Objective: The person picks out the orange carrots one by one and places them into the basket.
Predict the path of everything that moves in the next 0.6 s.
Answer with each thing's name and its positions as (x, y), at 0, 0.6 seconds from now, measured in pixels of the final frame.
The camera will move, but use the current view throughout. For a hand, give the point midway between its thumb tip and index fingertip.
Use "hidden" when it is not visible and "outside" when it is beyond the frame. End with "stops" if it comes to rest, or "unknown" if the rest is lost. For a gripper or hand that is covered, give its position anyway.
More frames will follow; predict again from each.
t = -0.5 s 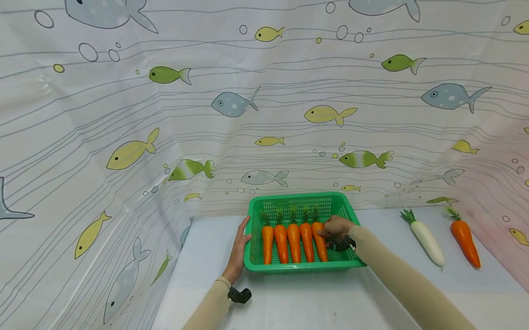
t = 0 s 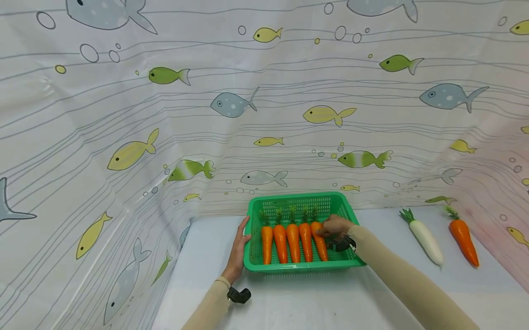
right hand: (318, 233) (325, 216)

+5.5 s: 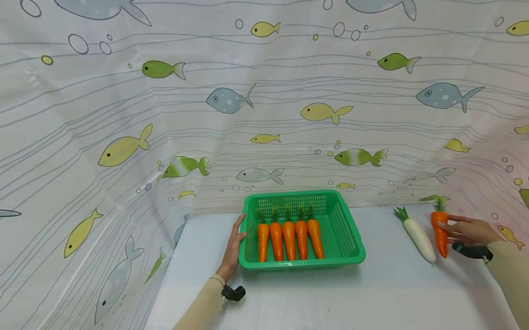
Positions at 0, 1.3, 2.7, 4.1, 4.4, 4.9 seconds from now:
orange carrot with green top: (441, 231) (382, 219) (343, 215) (321, 228) stops
right hand: (443, 224) (381, 210) (339, 202) (318, 218) stops

